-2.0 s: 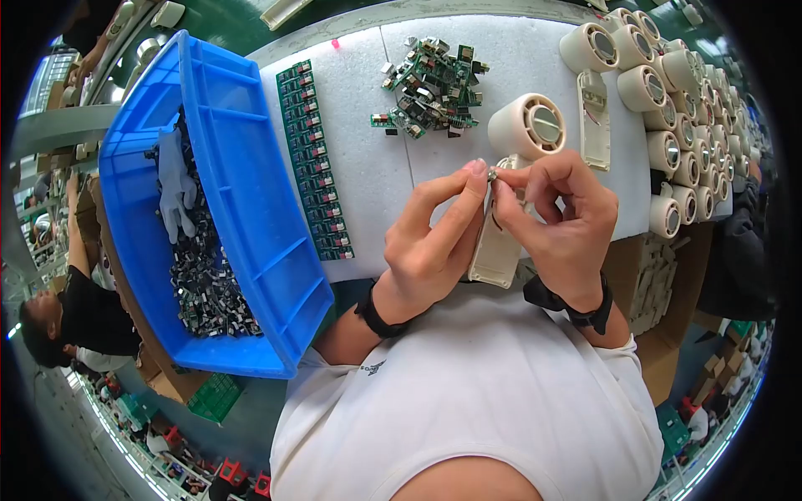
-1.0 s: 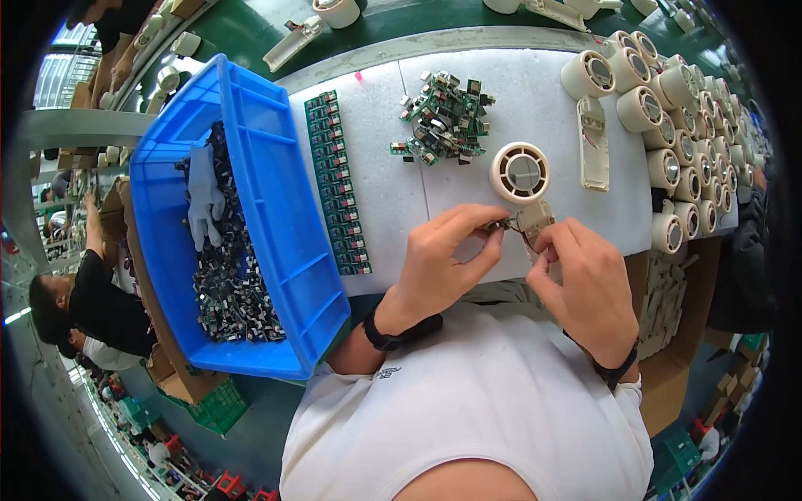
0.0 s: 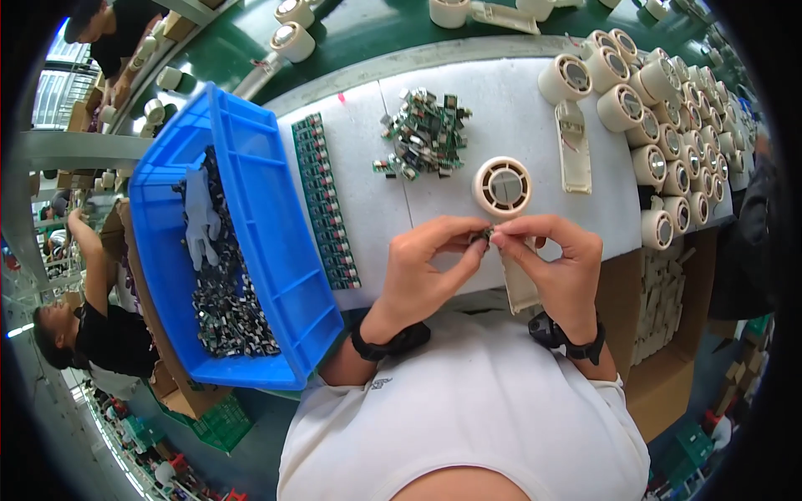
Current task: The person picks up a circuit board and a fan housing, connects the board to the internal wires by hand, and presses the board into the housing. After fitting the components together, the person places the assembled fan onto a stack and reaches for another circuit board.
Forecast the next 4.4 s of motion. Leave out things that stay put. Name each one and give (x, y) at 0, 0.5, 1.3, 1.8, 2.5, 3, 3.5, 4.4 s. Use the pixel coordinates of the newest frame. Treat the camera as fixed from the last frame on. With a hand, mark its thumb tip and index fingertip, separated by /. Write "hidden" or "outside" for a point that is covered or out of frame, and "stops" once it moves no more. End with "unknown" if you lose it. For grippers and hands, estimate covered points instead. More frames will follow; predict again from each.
cream handheld fan housing: (511, 228) (508, 227) (504, 224) (493, 222) (336, 34) (202, 51) stops
small green circuit board: (484, 234) (489, 233) (484, 236) (468, 228) (262, 84) (192, 48) stops
cream handheld fan housing: hidden hidden hidden hidden hidden (385, 31) outside (509, 215)
left hand: (477, 248)/(482, 222) (469, 244)/(484, 219) (469, 245)/(484, 225) (468, 243)/(482, 223) (415, 204)/(404, 170) (441, 228)/(439, 199) (470, 241)/(466, 216) (460, 246)/(454, 230)
right hand: (504, 237)/(505, 222) (511, 238)/(508, 220) (506, 240)/(529, 247) (492, 242)/(514, 250) (345, 2)/outside (302, 15)/outside outside (498, 233)/(480, 218)

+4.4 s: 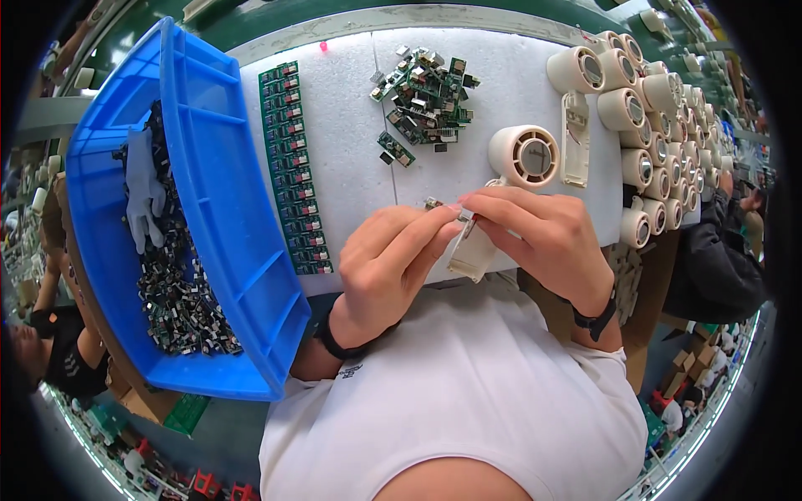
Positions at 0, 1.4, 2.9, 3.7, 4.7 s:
cream handheld fan housing: (500, 197) (496, 185) (501, 202) (508, 211) (523, 218)
small green circuit board: (435, 205) hidden (469, 199) (481, 214) (499, 235)
right hand: (491, 216)/(477, 199) (488, 226)/(465, 202) (487, 209)/(496, 184) (495, 221)/(510, 197) (494, 255)/(521, 226)

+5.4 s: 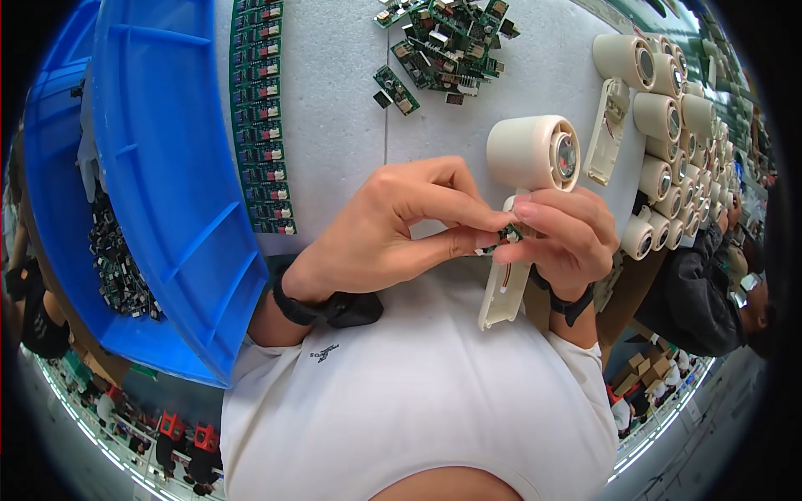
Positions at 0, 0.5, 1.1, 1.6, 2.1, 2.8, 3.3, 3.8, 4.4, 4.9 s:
cream handheld fan housing: (521, 210) (520, 213) (525, 213) (523, 217) (516, 215) (515, 213) (511, 215) (505, 204) (580, 94) hidden
small green circuit board: (504, 237) (497, 224) (502, 217) (500, 218) (505, 221) (508, 232) (503, 244) (495, 226) hidden hidden
small green circuit board: (396, 90) (396, 90) (396, 90) (396, 90) (396, 90) (396, 90) (396, 90) (396, 90) (396, 90) (439, 134)
left hand: (472, 247)/(506, 229) (468, 217)/(496, 188) (474, 208)/(491, 176) (471, 209)/(490, 175) (464, 209)/(487, 178) (453, 209)/(488, 190) (454, 217)/(486, 202) (450, 218)/(469, 202) (444, 172)/(458, 132) (437, 169)/(461, 140)
right hand: (484, 271)/(523, 210) (514, 272)/(517, 263) (503, 244)/(514, 232) (526, 217)/(539, 203) (514, 215)/(530, 188) (509, 219)/(537, 203) (495, 226)/(530, 227) (479, 217)/(515, 230) (576, 50)/outside unknown

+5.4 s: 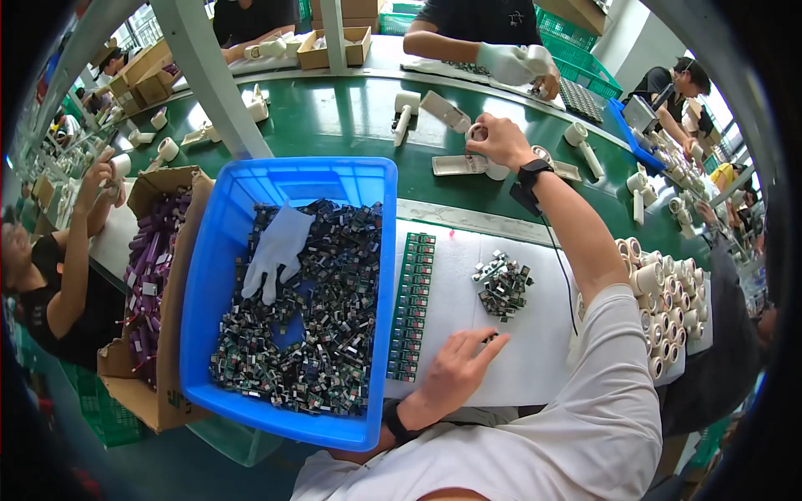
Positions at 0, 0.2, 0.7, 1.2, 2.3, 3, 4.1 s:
cream handheld fan housing: (461, 123) (492, 139) (539, 352) (535, 352) (533, 353) (530, 359) (535, 367)
small green circuit board: (490, 338) hidden hidden hidden (514, 376) (514, 348) (524, 370)
left hand: (482, 356)/(503, 334) (485, 359)/(505, 344) (485, 376)/(505, 363) (492, 392)/(519, 378) (501, 384)/(522, 368) (504, 358)/(515, 337) (508, 379)/(525, 362)
right hand: (468, 138)/(481, 127) (520, 163)/(514, 133) (561, 358)/(549, 335) (527, 372)/(522, 353) (526, 362)/(523, 352) (527, 363)/(522, 358) (529, 373)/(529, 366)

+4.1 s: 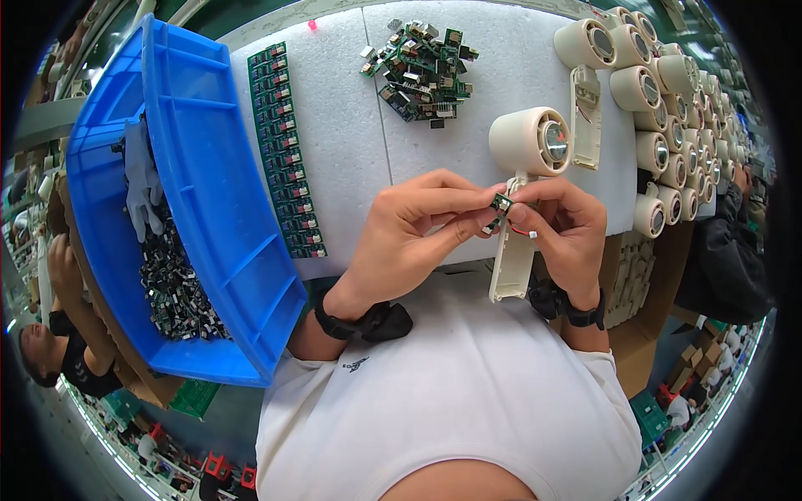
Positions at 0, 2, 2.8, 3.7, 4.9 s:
cream handheld fan housing: (521, 195) (512, 185) (512, 184) (507, 184) outside
small green circuit board: (497, 210) (497, 192) (496, 199) (494, 196) outside
right hand: (509, 209)/(510, 196) (517, 197)/(516, 187) (515, 203)/(513, 193) (501, 211)/(499, 191) outside

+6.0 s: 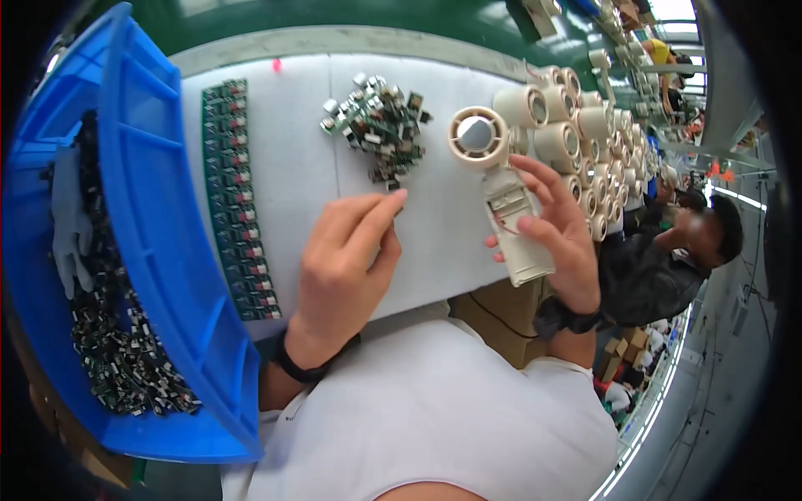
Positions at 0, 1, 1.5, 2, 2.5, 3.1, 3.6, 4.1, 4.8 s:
cream handheld fan housing: (500, 190) (468, 228) (465, 227) (467, 232) (467, 235) stops
small green circuit board: (395, 195) (436, 292) (431, 222) (445, 235) (455, 228) (445, 230) (437, 225) (439, 226) (451, 237)
left hand: (382, 232)/(402, 198) (425, 300)/(454, 286) (417, 238)/(432, 207) (422, 248)/(441, 225) (429, 243)/(452, 219) (428, 245)/(444, 218) (421, 242)/(438, 213) (420, 245)/(439, 215) (424, 250)/(447, 225)
right hand: (518, 219)/(510, 158) (456, 246)/(448, 229) (451, 237)/(445, 224) (456, 238)/(456, 230) (457, 245)/(462, 234) (452, 282)/(454, 265) (445, 277)/(433, 263) (462, 245)/(461, 235) (458, 239)/(459, 231)

